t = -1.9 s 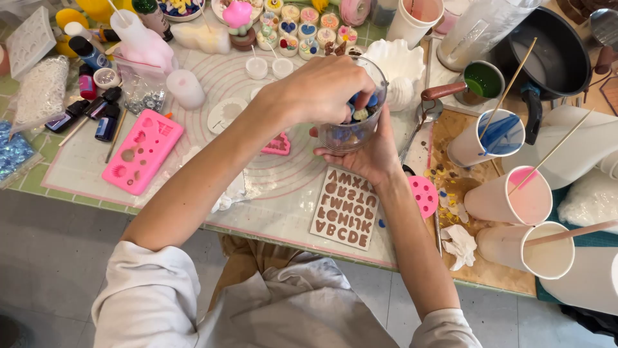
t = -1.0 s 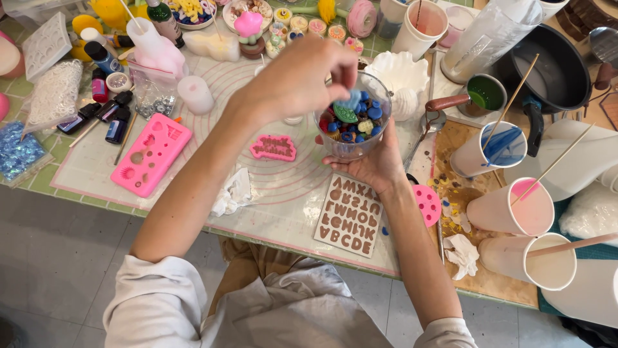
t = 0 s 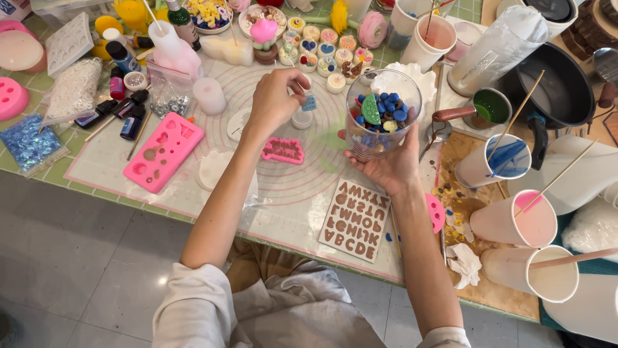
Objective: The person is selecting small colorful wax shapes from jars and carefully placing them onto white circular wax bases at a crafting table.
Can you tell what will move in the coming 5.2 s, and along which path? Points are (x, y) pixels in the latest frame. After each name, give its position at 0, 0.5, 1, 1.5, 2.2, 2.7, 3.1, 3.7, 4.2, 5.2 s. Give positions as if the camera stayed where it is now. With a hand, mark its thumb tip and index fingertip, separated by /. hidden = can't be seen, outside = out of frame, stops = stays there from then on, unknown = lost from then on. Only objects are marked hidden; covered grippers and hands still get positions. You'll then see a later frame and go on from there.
clear plastic cup of wax shapes: (383, 112) (382, 113) (380, 112) (380, 112) (368, 124) (373, 127) (371, 128) (366, 125) (356, 134) (413, 108)
light blue square wax piece: (308, 102) (310, 111) (300, 113) (304, 109) (357, 117) hidden hidden hidden hidden (402, 122)
pale yellow wax piece: (389, 126) (389, 126) (387, 126) (387, 126) (373, 134) hidden hidden hidden hidden (307, 125)
left hand: (301, 101)/(305, 89) (298, 101)/(308, 96) (288, 104)/(296, 93) (294, 102)/(301, 90) (354, 107)/(361, 97) (368, 142)/(389, 128) (374, 141)/(378, 126) (368, 137)/(374, 128) (362, 140)/(359, 136) (304, 130)/(303, 114)
right hand: (419, 115)/(357, 113) (417, 116)/(355, 115) (417, 117)/(356, 113) (418, 117)/(356, 114) (402, 116)/(347, 118) (403, 117)/(356, 118) (403, 119)/(355, 120) (400, 118)/(353, 117) (390, 120)/(346, 126) (444, 111)/(385, 106)

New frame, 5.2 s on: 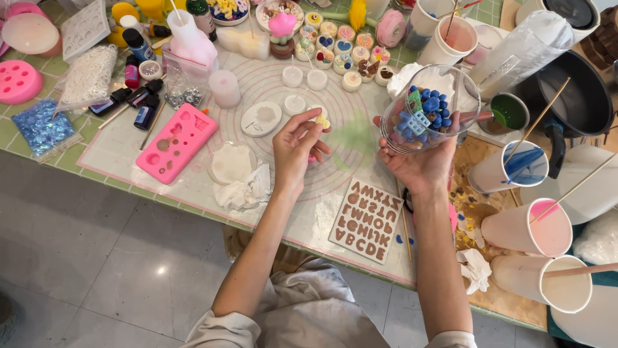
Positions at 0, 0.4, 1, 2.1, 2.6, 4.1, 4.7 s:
clear plastic cup of wax shapes: (430, 109) (429, 110) (427, 111) (396, 129) (399, 130) (388, 130) (385, 131)
light blue square wax piece: (418, 123) (417, 123) (415, 123) (384, 145) hidden hidden hidden
pale yellow wax piece: (323, 122) (328, 128) (332, 133) hidden hidden hidden hidden
left hand: (320, 126)/(318, 110) (328, 134)/(332, 113) (334, 136)/(332, 123) (381, 126)/(396, 116) (395, 138)/(406, 125) (393, 133)/(401, 115) (389, 142)/(397, 128)
right hand: (461, 114)/(401, 106) (459, 116)/(400, 107) (458, 117)/(399, 108) (427, 120)/(379, 111) (429, 122)/(387, 112) stops

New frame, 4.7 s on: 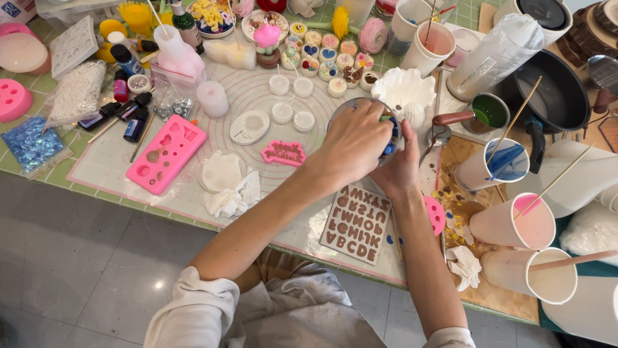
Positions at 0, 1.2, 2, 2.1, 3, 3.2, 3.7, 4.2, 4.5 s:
clear plastic cup of wax shapes: (369, 133) (388, 113) (383, 116) (385, 114) (386, 116) (386, 118) stops
small blue wax berry: hidden (290, 89) (298, 90) (282, 76) (265, 79) (268, 76) (273, 78) (274, 79) (272, 73)
left hand: (373, 144)/(379, 130) (295, 97)/(288, 85) (295, 101)/(295, 91) (285, 85)/(281, 75) (263, 86)/(263, 77) (264, 80)/(266, 73) (269, 86)/(269, 77) (270, 85)/(271, 77) (268, 75)/(267, 70)
right hand: (408, 120)/(368, 116) (427, 116)/(377, 107) (425, 117)/(375, 110) stops

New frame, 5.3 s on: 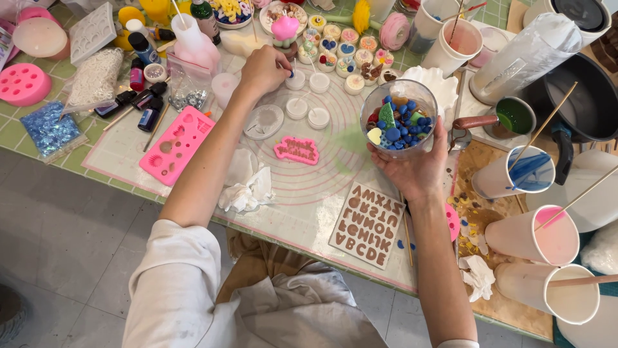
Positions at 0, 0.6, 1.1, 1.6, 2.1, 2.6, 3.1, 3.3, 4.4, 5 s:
clear plastic cup of wax shapes: (400, 119) (398, 118) (398, 118) (393, 120) (393, 123) (393, 128) (387, 128) (389, 127) (395, 126) (396, 130)
left hand: (288, 74)/(289, 70) (288, 71)/(287, 67) (289, 71)/(288, 69) (355, 51)/(351, 47) (391, 110)/(394, 101) (386, 123)/(408, 116) (388, 126)/(405, 120) (401, 131)/(402, 123) (395, 134)/(396, 128) (388, 138)/(397, 130)
right hand: (443, 120)/(389, 112) (442, 119)/(388, 113) (442, 119)/(388, 113) (438, 120)/(389, 110) (433, 121)/(388, 106) (431, 122)/(385, 110) (425, 121)/(380, 112) (425, 121)/(384, 112) (426, 121)/(387, 112) (430, 122)/(391, 114)

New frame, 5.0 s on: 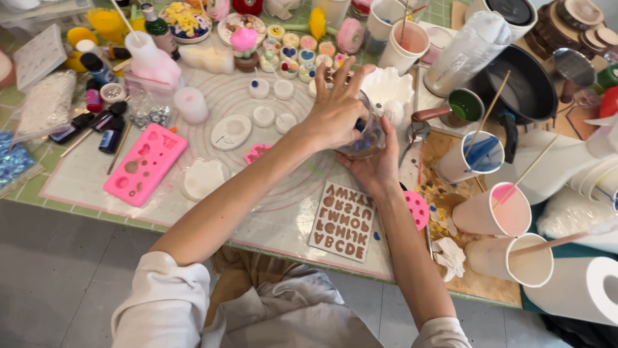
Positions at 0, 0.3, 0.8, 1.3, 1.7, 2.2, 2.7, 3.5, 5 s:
clear plastic cup of wax shapes: (359, 129) (356, 124) (356, 116) (347, 122) (350, 120) (350, 118) (349, 120) stops
small blue wax berry: hidden hidden hidden hidden hidden (274, 84) (252, 85) hidden (261, 91)
left hand: (353, 137)/(360, 129) (361, 136)/(357, 127) (335, 123)/(334, 111) (322, 127)/(329, 117) (329, 127)/(323, 114) (263, 87)/(274, 75) (251, 82)/(246, 79) (255, 91)/(254, 88) (254, 86)/(255, 83)

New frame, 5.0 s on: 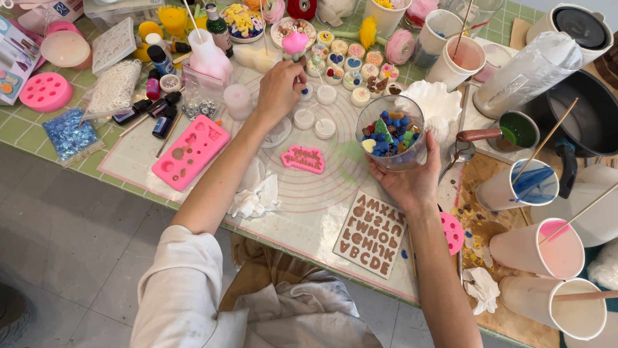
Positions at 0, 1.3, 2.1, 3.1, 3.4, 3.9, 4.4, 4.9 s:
small blue wax berry: hidden hidden hidden hidden hidden hidden (359, 82) (307, 61)
left hand: (299, 86)/(301, 83) (303, 88)/(301, 86) (352, 77)/(346, 76) (407, 149)/(414, 140) (401, 160)/(401, 147) (390, 166)/(395, 155) (352, 90)/(355, 79) (302, 57)/(312, 48)

